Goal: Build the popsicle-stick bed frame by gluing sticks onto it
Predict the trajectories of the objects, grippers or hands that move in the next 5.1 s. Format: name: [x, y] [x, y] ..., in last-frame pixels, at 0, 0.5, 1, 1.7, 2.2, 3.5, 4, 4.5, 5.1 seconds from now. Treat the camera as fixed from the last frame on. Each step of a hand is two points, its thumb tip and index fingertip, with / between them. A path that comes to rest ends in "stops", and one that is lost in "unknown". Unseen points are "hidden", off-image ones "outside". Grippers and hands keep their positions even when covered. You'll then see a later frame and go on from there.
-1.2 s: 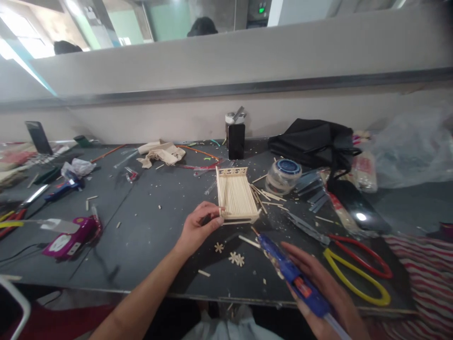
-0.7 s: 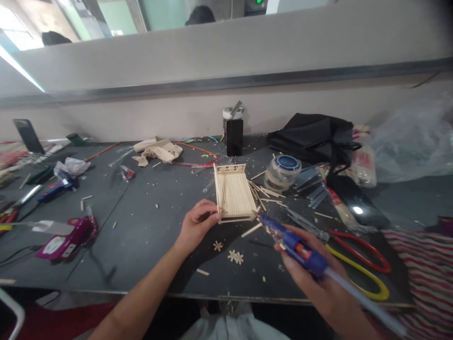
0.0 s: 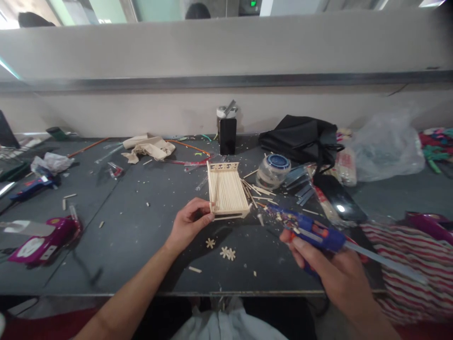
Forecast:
blue hot glue gun: [313, 230] [287, 259] [243, 249] [239, 247] [238, 245] [237, 245] [244, 245] [266, 227] [265, 225]
small wooden flower ornament: [214, 209] [189, 221] [214, 209] stops
left hand: [212, 215]/[213, 206] [205, 220]/[204, 211] [214, 215]/[218, 208] [214, 213]/[218, 211] [214, 214]/[218, 211] [214, 214]/[218, 209] [213, 215]/[217, 210] [214, 215]/[214, 207] [215, 214]/[214, 205]
right hand: [294, 239]/[288, 235] [276, 263]/[274, 253] [237, 253]/[240, 246] [234, 248]/[237, 242] [231, 247]/[236, 243] [231, 246]/[237, 243] [234, 248]/[241, 244] [255, 237]/[248, 235] [255, 236]/[249, 232]

